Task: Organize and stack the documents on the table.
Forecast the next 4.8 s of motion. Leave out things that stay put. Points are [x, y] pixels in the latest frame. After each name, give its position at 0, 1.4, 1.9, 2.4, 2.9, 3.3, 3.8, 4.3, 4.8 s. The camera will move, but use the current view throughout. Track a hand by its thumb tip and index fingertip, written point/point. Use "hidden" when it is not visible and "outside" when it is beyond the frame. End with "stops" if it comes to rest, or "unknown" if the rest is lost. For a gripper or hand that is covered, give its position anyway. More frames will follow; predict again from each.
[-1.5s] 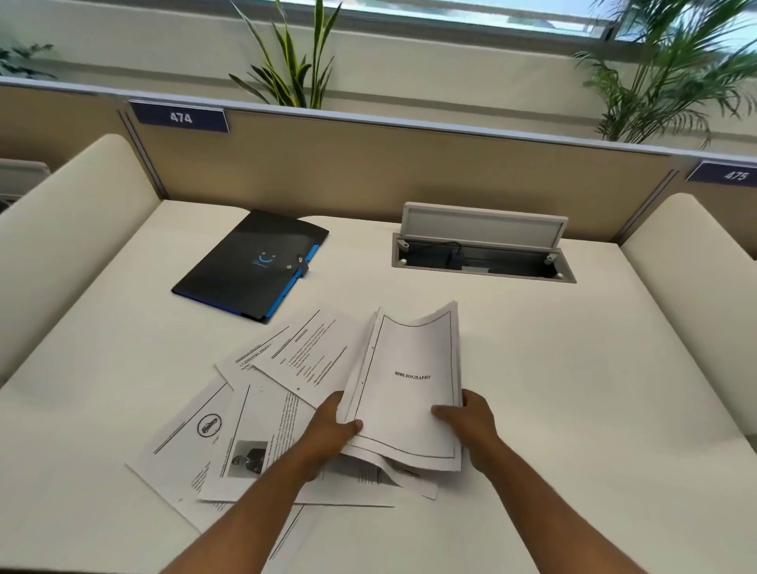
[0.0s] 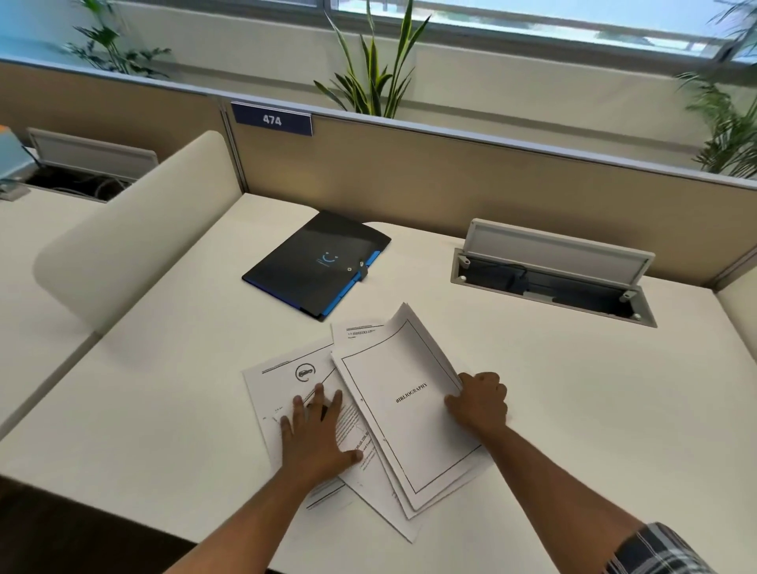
stack of papers with Bibliography cover: [410, 398] [442, 396] [437, 393] [489, 384] [490, 387] [512, 398] stops
printed sheet with round vehicle icons: [290, 396] [335, 374] [348, 395] stops
printed sheet with portrait photo: [364, 456] [368, 412] [367, 413] [412, 391] hidden hidden hidden hidden hidden
left hand: [363, 451]/[333, 388] [369, 446]/[358, 399] [365, 449]/[354, 394] [403, 402]/[396, 391] [463, 393]/[444, 361] [470, 371]/[459, 352] [500, 390]/[475, 348] [500, 387]/[479, 354] [502, 383]/[485, 356]
right hand: [451, 401]/[458, 388] [473, 409]/[489, 403] [465, 422]/[468, 408] [512, 421]/[513, 407] [516, 403]/[526, 368] [558, 394]/[569, 364] [545, 407]/[551, 372] [543, 392]/[556, 367] [537, 395]/[544, 365]

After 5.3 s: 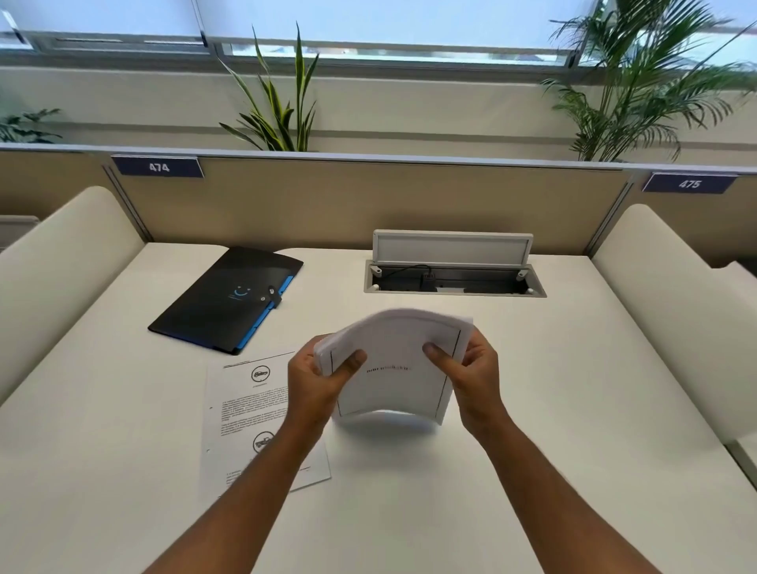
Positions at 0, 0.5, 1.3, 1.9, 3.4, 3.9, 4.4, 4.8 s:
left hand: [360, 351]/[344, 333] [384, 363]/[363, 348] [392, 382]/[377, 365] [390, 372]/[370, 355] [366, 365]/[352, 351] [371, 368]/[356, 354] [374, 373]/[360, 359] [375, 380]/[362, 368]
right hand: [427, 345]/[438, 324] [405, 371]/[411, 356] [409, 376]/[417, 355] [406, 375]/[415, 365] [421, 364]/[429, 348] [414, 358]/[422, 343] [404, 366]/[413, 350] [416, 367]/[422, 356]

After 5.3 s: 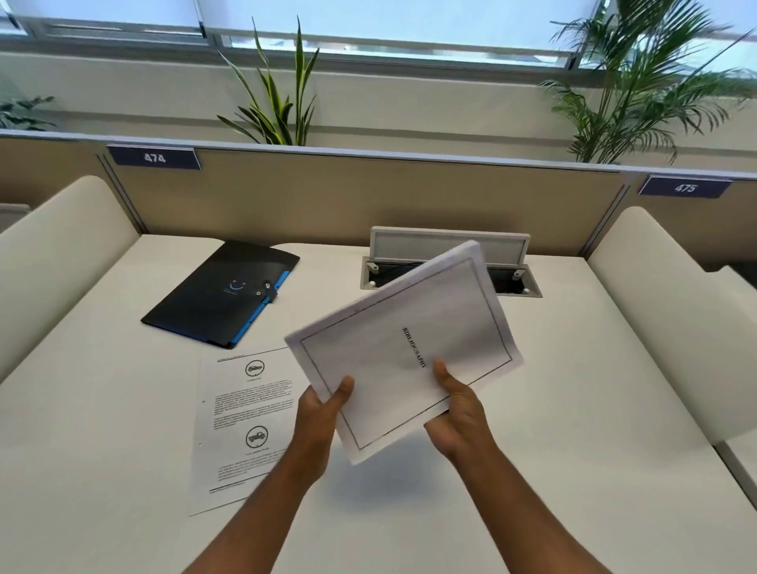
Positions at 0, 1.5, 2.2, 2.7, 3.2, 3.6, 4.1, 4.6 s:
stack of papers with Bibliography cover: [409, 349] [387, 367] hidden hidden [396, 372] stops
left hand: [350, 378]/[341, 368] [369, 403]/[356, 382] unknown
right hand: [429, 364]/[420, 359] [413, 406]/[414, 391] unknown

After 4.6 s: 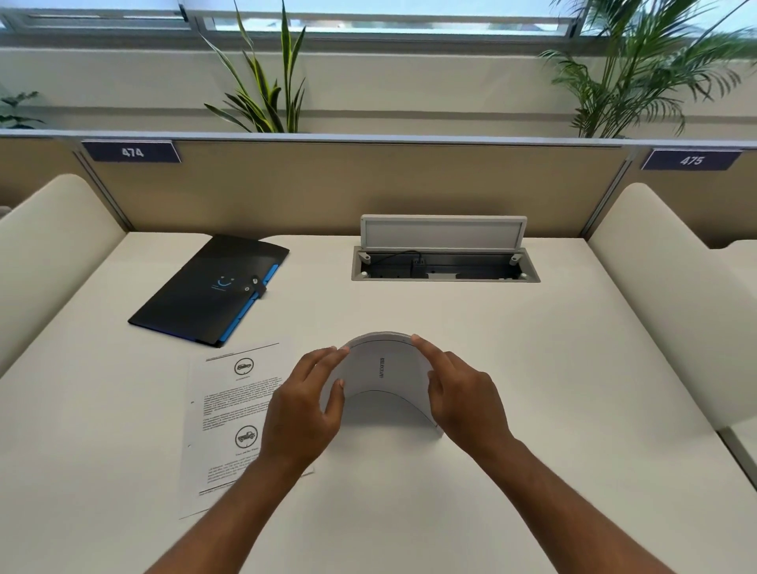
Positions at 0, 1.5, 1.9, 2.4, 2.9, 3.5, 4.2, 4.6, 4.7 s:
stack of papers with Bibliography cover: [382, 367] [389, 352] [388, 357] [387, 362] [389, 372] [387, 362] [407, 365] [412, 372] [412, 371]
left hand: [342, 382]/[346, 346] [321, 357]/[314, 353] [340, 375]/[333, 360] [344, 363]/[321, 353] [337, 371]/[314, 358] [338, 401]/[320, 390] [353, 356]/[356, 346] [362, 376]/[368, 366] [362, 390]/[367, 377]
right hand: [437, 379]/[420, 336] [442, 365]/[444, 362] [426, 378]/[431, 369] [427, 373]/[438, 364] [440, 369]/[453, 353] [425, 364]/[435, 351] [434, 359]/[445, 345] [436, 380]/[445, 374] [434, 387]/[442, 383]

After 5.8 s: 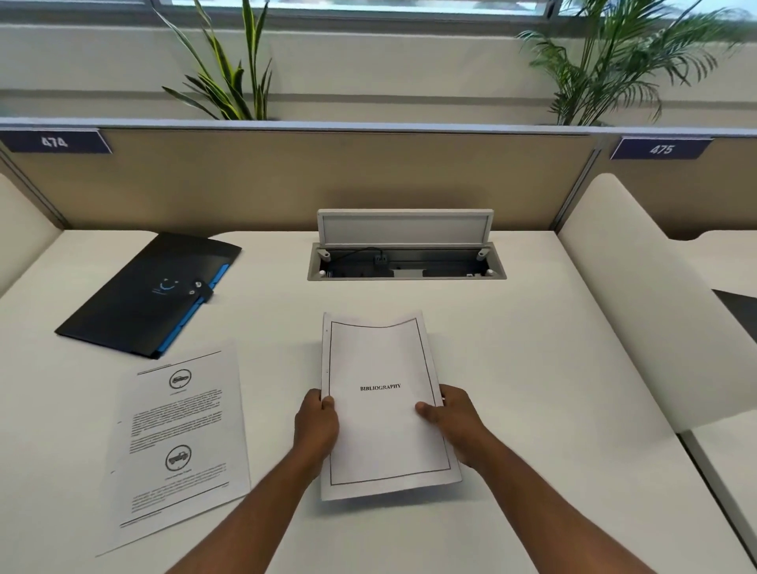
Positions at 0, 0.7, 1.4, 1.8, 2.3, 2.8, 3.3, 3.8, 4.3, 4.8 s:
stack of papers with Bibliography cover: [382, 395] [330, 409] [272, 435] [243, 443] [242, 430] [205, 380] [199, 382] [198, 383] [252, 357] [225, 365]
printed sheet with round vehicle icons: hidden [201, 440] [180, 449] [163, 440] hidden hidden hidden hidden hidden hidden
left hand: [322, 396]/[329, 406] [216, 474]/[190, 451] [189, 460]/[180, 452] [191, 452]/[195, 437] [197, 443]/[204, 423] [171, 374]/[156, 349] [171, 379]/[153, 349] [172, 382]/[142, 351] [181, 384]/[142, 355] [153, 383]/[148, 375]
right hand: [418, 407]/[415, 398] [367, 428]/[365, 414] [313, 444]/[322, 444] [275, 445]/[295, 436] [270, 438]/[283, 419] [223, 383]/[267, 351] [217, 383]/[244, 353] [219, 378]/[246, 351] [261, 362]/[290, 349] [307, 366]/[318, 343]

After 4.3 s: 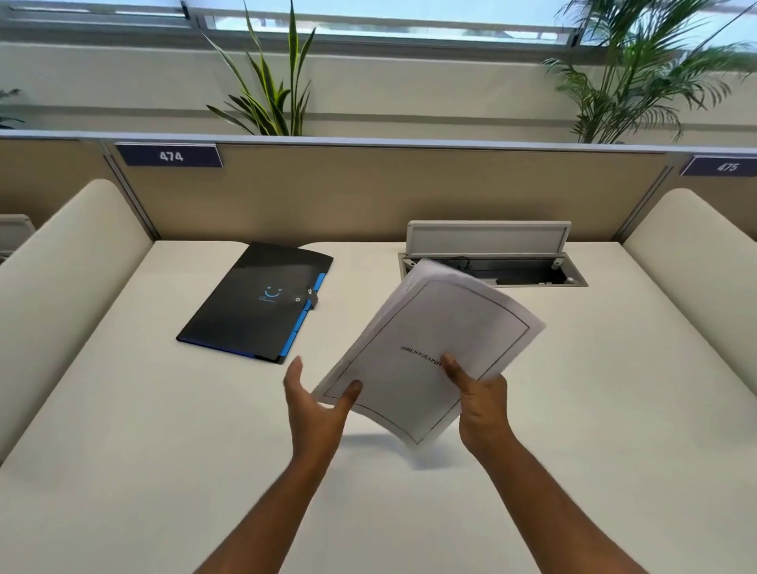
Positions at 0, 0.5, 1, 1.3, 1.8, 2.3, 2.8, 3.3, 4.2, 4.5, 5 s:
stack of papers with Bibliography cover: [423, 355] [400, 362] [425, 354] [425, 380] [429, 394] [428, 395] [425, 393] [430, 396] [497, 355] [490, 372] [483, 372]
left hand: [361, 381]/[306, 355] [335, 380]/[326, 373] [381, 390]/[361, 373] [375, 407]/[370, 398] [338, 410]/[313, 376] [338, 407]/[329, 365] [336, 405]/[332, 395] [359, 404]/[343, 392] [441, 342]/[448, 328] [442, 385]/[456, 372] [441, 411]/[440, 392]
right hand: [441, 358]/[454, 347] [486, 361]/[478, 342] [464, 385]/[471, 383] [469, 403]/[469, 400] [494, 395]/[526, 354] [499, 390]/[504, 347] [485, 397]/[487, 395] [495, 393]/[535, 369] [544, 348]/[545, 340] [527, 380]/[528, 371] [520, 400]/[519, 405]

